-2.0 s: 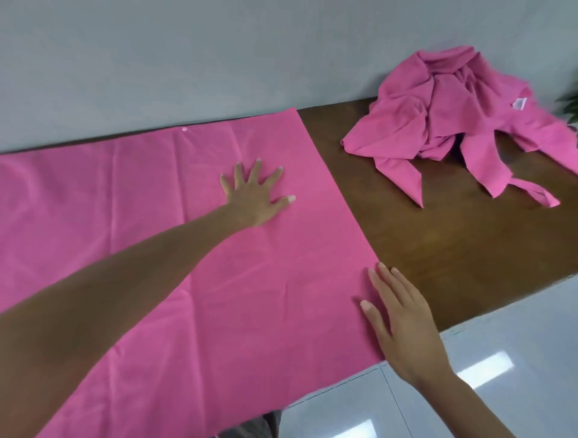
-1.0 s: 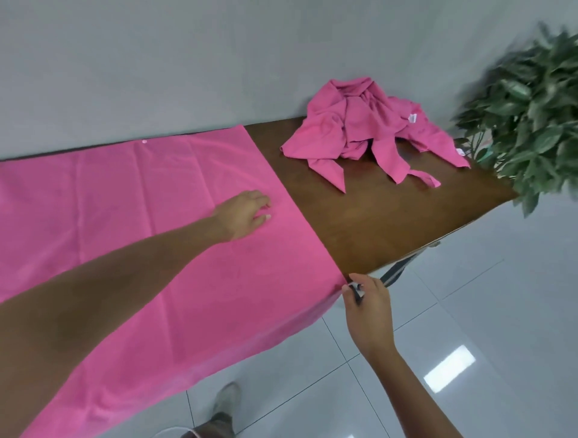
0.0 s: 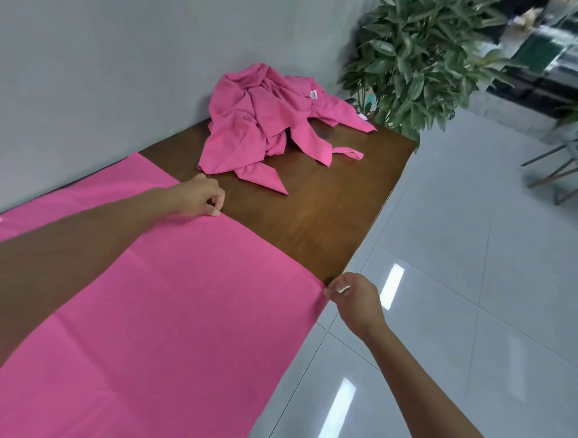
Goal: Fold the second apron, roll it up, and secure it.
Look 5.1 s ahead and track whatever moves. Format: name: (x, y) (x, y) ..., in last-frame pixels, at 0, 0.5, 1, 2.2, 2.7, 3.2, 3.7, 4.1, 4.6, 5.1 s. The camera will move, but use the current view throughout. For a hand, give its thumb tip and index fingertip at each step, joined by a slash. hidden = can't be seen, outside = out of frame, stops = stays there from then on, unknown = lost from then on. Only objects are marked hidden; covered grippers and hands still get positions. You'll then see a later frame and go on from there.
pink apron with white snaps: (154, 303) (118, 361) outside outside outside hidden hidden hidden hidden hidden
left hand: (215, 217)/(213, 214) (182, 225)/(184, 226) (75, 306)/(73, 309) outside outside unknown
right hand: (326, 289)/(329, 291) (321, 312)/(324, 322) (277, 425)/(280, 437) outside outside unknown

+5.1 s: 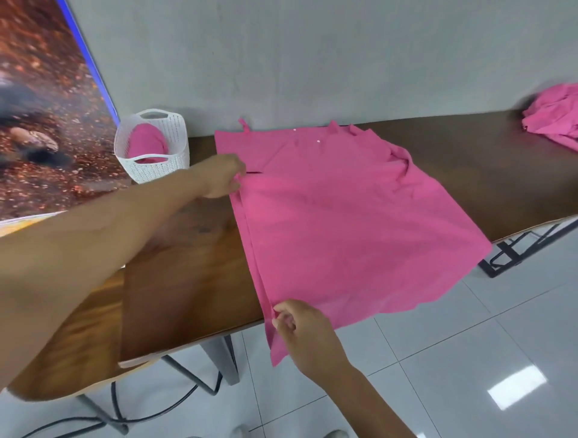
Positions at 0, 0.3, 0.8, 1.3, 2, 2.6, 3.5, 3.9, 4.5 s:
pink apron with white snaps: (339, 226) (344, 229) (355, 224) (355, 224) (355, 224) (341, 207) (316, 196) (305, 196) (307, 195)
left hand: (237, 188)/(237, 183) (258, 217)/(257, 203) (286, 314)/(287, 259) (288, 297)/(278, 257) (344, 173)/(316, 167) (343, 167)/(313, 175) (250, 136)/(244, 137) (228, 134)/(223, 138) (225, 134)/(219, 140)
right hand: (277, 314)/(273, 315) (298, 306)/(293, 299) (361, 278)/(357, 257) (379, 276)/(375, 260) (392, 194)/(388, 191) (371, 169)/(368, 169) (322, 143)/(321, 139) (334, 135)/(335, 133) (360, 125)/(361, 123)

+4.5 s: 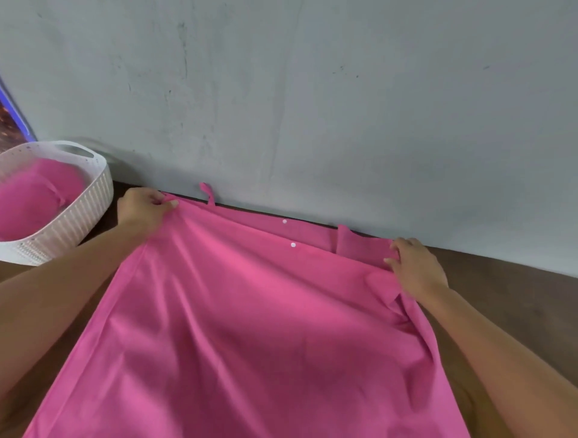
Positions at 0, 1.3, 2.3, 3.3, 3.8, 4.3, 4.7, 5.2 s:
pink apron with white snaps: (257, 334) (253, 402) outside outside outside outside outside outside
left hand: (178, 202)/(168, 206) (134, 228)/(133, 235) (101, 405)/(101, 412) outside outside outside outside outside
right hand: (388, 258)/(392, 253) (499, 319)/(486, 323) outside outside outside outside outside outside

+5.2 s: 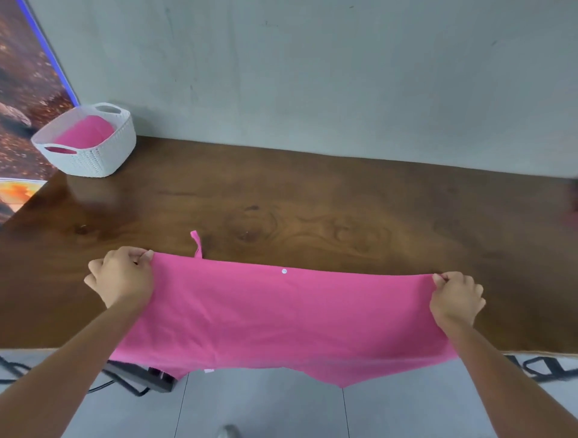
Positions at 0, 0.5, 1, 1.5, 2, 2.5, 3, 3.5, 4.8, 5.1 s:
pink apron with white snaps: (284, 321) (289, 312) (293, 275) (296, 242) (296, 230) (296, 236) (293, 247) stops
left hand: (146, 250)/(146, 257) (169, 209)/(169, 215) (190, 175)/(187, 180) (205, 149)/(203, 154) (210, 140)/(207, 143) (228, 142)/(212, 140) (322, 191)/(310, 181) (347, 210)/(339, 191) (344, 214)/(335, 197) (361, 219)/(365, 218)
right hand: (440, 277)/(443, 281) (427, 241)/(429, 245) (412, 201)/(414, 205) (401, 171)/(403, 172) (395, 159)/(401, 160) (393, 158)/(401, 159) (387, 176)/(397, 170) (402, 205)/(412, 195) (471, 339)/(484, 321) (480, 332)/(478, 325)

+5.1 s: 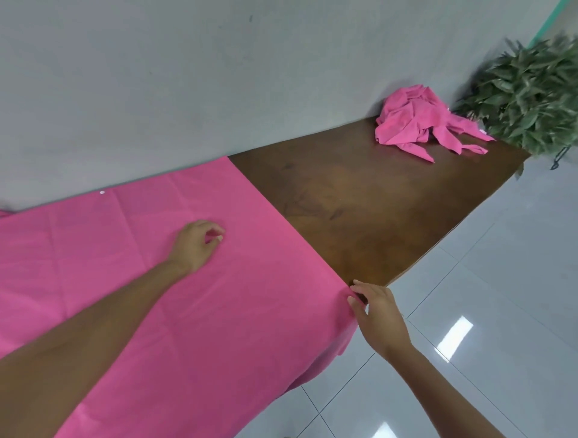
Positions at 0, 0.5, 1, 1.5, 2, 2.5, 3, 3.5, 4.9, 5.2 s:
pink apron with white snaps: (176, 298) (196, 304) (196, 301) (175, 313) (129, 354) (124, 364) (116, 361) (126, 352) (113, 368) (113, 368)
left hand: (214, 241)/(218, 238) (272, 212)/(277, 213) (265, 210)/(270, 212) (244, 213)/(240, 213) (169, 244)/(168, 247) (30, 301)/(30, 294) outside outside (24, 423)/outside (45, 334)/(22, 303)
right hand: (352, 296)/(349, 287) (344, 288)/(351, 291) (353, 289)/(355, 293) (344, 312)/(348, 321) (284, 396)/(291, 415) outside outside outside (159, 399)/(150, 394) (133, 341)/(132, 331)

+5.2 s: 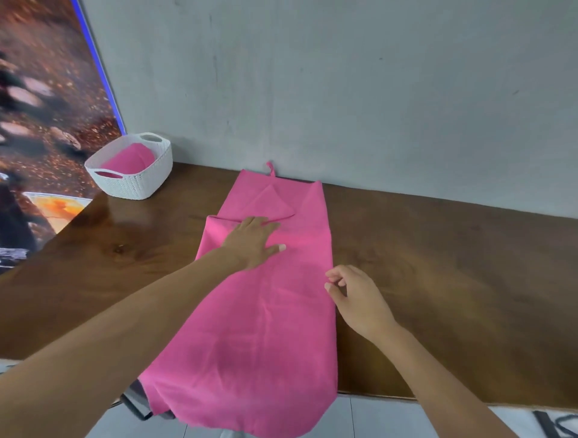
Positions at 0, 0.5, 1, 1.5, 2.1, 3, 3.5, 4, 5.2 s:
pink apron with white snaps: (262, 307) (262, 307) (272, 279) (275, 268) (277, 261) (278, 262) (278, 257) (275, 264) (285, 342)
left hand: (283, 245)/(276, 223) (293, 231)/(282, 221) (279, 213)/(277, 216) (260, 190)/(256, 186) (247, 166)/(245, 176) (249, 171)/(237, 173) (240, 158)/(234, 163) (229, 159)/(226, 165) (234, 290)/(229, 295)
right hand: (328, 279)/(326, 273) (315, 243)/(314, 239) (317, 216)/(318, 209) (309, 195)/(302, 185) (312, 180)/(321, 184) (326, 185)/(328, 187) (336, 188)/(337, 188) (339, 189)/(338, 192) (360, 321)/(359, 320)

